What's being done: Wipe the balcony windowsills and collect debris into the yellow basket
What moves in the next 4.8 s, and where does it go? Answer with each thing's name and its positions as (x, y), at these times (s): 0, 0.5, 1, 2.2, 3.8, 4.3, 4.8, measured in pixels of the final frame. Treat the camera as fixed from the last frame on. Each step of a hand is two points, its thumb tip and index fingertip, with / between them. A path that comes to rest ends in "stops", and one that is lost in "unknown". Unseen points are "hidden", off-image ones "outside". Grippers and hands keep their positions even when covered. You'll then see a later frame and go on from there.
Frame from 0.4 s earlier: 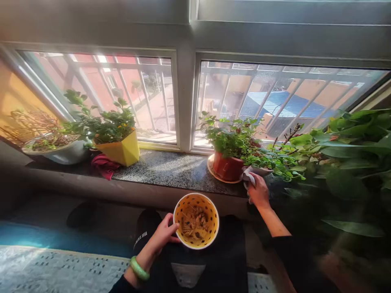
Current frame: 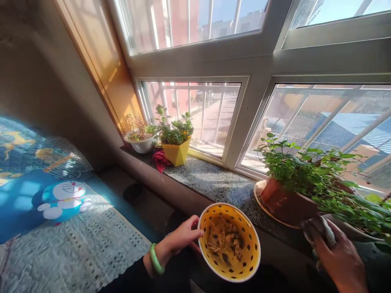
yellow perforated basket: (229, 242) (255, 246) (291, 272) outside (239, 259) (303, 216) (298, 202)
grey-white wiping cloth: (323, 234) (331, 256) (345, 291) outside (273, 255) (361, 236) (361, 235)
red-brown pot with leafy plant: (288, 198) (288, 198) (288, 198) (264, 195) (218, 166) (220, 167) (222, 164)
cream plant saucer: (274, 212) (274, 212) (274, 212) (256, 212) (214, 183) (218, 182) (211, 179)
left hand: (207, 235)/(203, 229) (227, 236)/(221, 227) (256, 219)/(246, 221) (240, 193)/(235, 192) (201, 181)/(201, 183) (208, 182)/(210, 185) (210, 176)/(212, 175)

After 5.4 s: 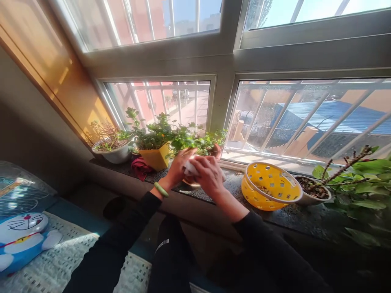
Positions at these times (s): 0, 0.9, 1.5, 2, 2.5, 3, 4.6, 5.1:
grey-white wiping cloth: (191, 167) (223, 153) (230, 155) (226, 173) (194, 169) hidden hidden (223, 157)
red-brown pot with leafy plant: (202, 153) (198, 162) (200, 162) (197, 163) (193, 160) (195, 158) (198, 164) (197, 165)
left hand: (193, 159)/(199, 149) (189, 160)/(198, 157) (189, 161)/(196, 161) (187, 171)/(197, 165) (185, 150)/(187, 154) (186, 135)/(179, 146) (181, 151)/(177, 157) unknown
right hand: (196, 172)/(190, 161) (226, 157)/(219, 150) (233, 158)/(226, 154) (231, 174)/(223, 168) (203, 172)/(197, 162) (169, 154)/(168, 153) unknown

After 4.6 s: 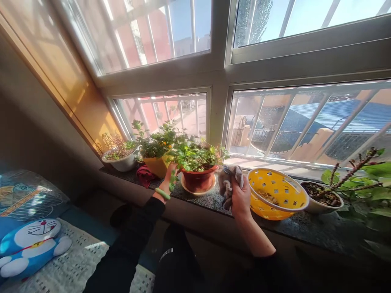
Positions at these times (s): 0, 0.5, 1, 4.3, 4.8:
grey-white wiping cloth: hidden (224, 164) (219, 173) (224, 176) (225, 180)

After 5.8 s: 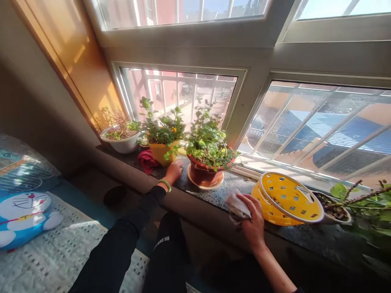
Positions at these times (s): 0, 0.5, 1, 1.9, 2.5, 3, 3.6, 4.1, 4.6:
grey-white wiping cloth: (238, 208) (268, 217) (259, 205) (216, 181) (236, 190) (238, 193) (237, 192) (238, 192) (220, 192)
left hand: (182, 168)/(185, 166) (222, 192)/(225, 193) (237, 185)/(242, 181) (219, 169)/(219, 167) (195, 170)/(197, 168) (219, 179)/(218, 177) (217, 175)/(219, 174) (218, 184)/(218, 185) (196, 183)/(197, 184)
right hand: (244, 215)/(237, 196) (271, 219)/(272, 204) (262, 207)/(261, 190) (216, 184)/(220, 171) (241, 195)/(239, 181) (243, 197)/(241, 182) (244, 198)/(241, 183) (245, 197)/(242, 184) (226, 192)/(219, 192)

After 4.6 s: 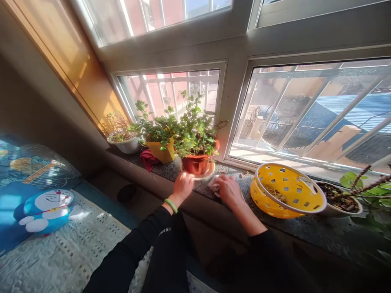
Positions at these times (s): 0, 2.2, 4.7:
yellow perforated basket: (286, 191) (286, 191) (259, 189)
grey-white wiping cloth: (214, 185) (215, 170) (339, 239)
left hand: (192, 177)/(193, 179) (192, 176)/(193, 179) (239, 186)/(237, 179)
right hand: (220, 185)/(214, 185) (217, 172)/(217, 170) (339, 225)/(336, 215)

